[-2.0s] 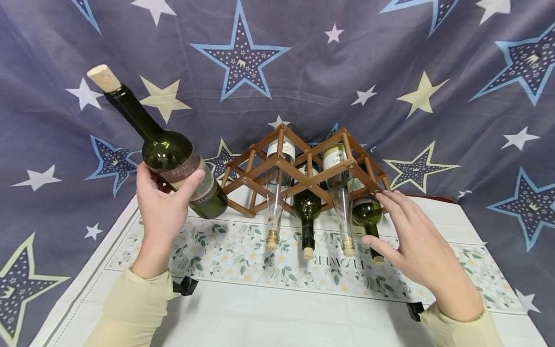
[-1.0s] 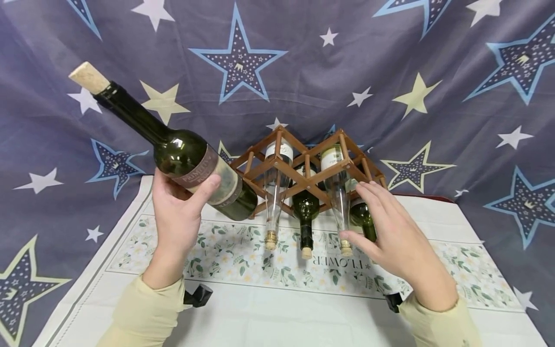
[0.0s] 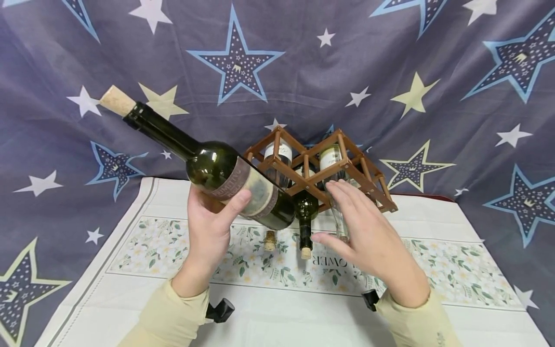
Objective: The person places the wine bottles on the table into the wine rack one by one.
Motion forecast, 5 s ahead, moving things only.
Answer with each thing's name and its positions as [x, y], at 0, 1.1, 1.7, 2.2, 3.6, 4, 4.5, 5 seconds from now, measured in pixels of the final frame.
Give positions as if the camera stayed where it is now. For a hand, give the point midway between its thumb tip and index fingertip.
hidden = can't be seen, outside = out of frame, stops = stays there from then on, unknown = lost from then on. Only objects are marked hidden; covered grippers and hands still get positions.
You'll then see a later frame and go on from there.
dark green wine bottle with mauve and cream label: [223, 173] [259, 195] [266, 198] [268, 197] [286, 190] stops
left hand: [230, 176] [263, 194] [270, 199] [273, 200] [267, 200] [260, 203] [249, 205] [237, 202]
right hand: [313, 210] [295, 215] [295, 218] [299, 215] [322, 204] stops

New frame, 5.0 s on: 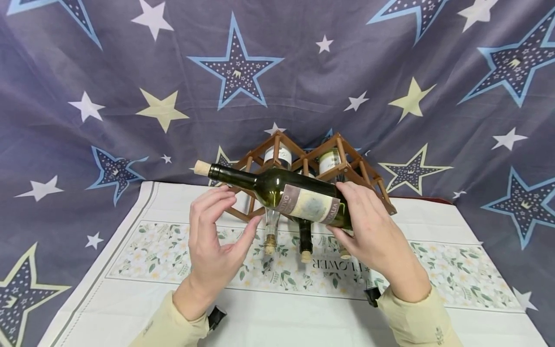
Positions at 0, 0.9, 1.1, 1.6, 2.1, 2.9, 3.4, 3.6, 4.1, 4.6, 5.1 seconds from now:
dark green wine bottle with mauve and cream label: [287, 194] [283, 199] [282, 200] [281, 204] [281, 207] [281, 207] [280, 207] [279, 207] [274, 208] [265, 208] [253, 208]
left hand: [239, 205] [242, 197] [243, 198] [244, 198] [246, 200] [246, 205] [243, 205] [242, 205] [238, 206] [227, 209] [212, 213]
right hand: [325, 205] [325, 206] [325, 206] [324, 207] [324, 208] [327, 206] [327, 205] [326, 204] [324, 204] [329, 202] [337, 202]

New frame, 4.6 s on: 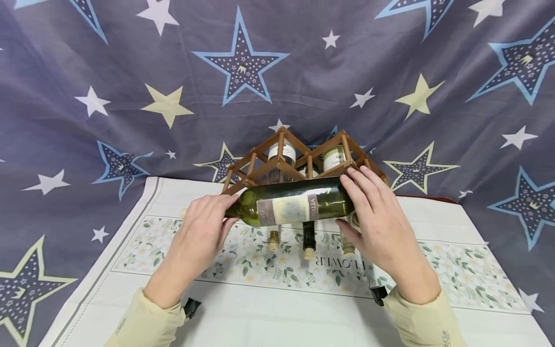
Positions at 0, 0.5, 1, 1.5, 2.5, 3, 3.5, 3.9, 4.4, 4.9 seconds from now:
dark green wine bottle with mauve and cream label: [269, 205] [257, 205] [243, 208] [230, 212] [213, 222] [209, 231] [203, 239] [204, 241] [206, 240] [209, 238]
left hand: [231, 205] [216, 209] [201, 215] [189, 224] [173, 239] [169, 251] [165, 259] [168, 260] [171, 259] [176, 257]
right hand: [334, 200] [342, 201] [352, 204] [361, 209] [374, 218] [377, 222] [380, 224] [383, 225] stops

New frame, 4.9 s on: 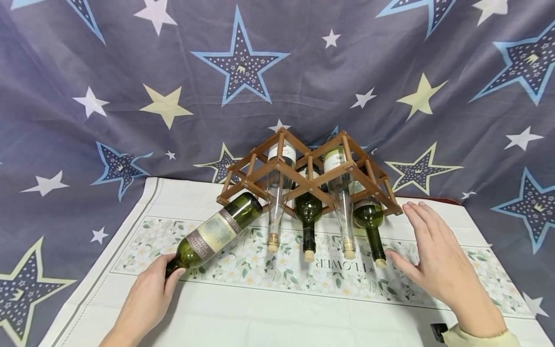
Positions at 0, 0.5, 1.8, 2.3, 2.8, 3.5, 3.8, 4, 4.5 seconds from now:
dark green wine bottle with mauve and cream label: [208, 239] [214, 236] [224, 239] [226, 238] [232, 233] [237, 229] [239, 227] [241, 225] [245, 217]
left hand: [174, 258] [180, 258] [197, 268] [202, 268] [210, 266] [217, 264] [221, 262] [223, 260] [229, 253]

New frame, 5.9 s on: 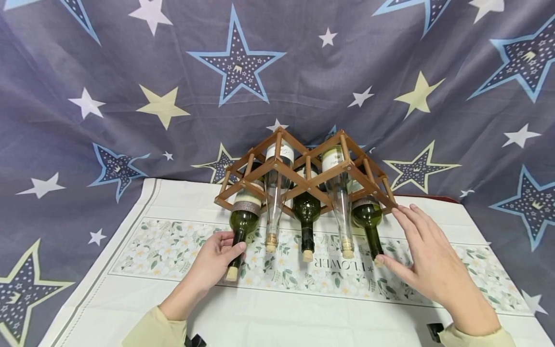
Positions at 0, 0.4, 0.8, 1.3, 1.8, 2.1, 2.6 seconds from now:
left hand: [234, 237] [235, 233] [236, 230] [237, 226] [237, 221] stops

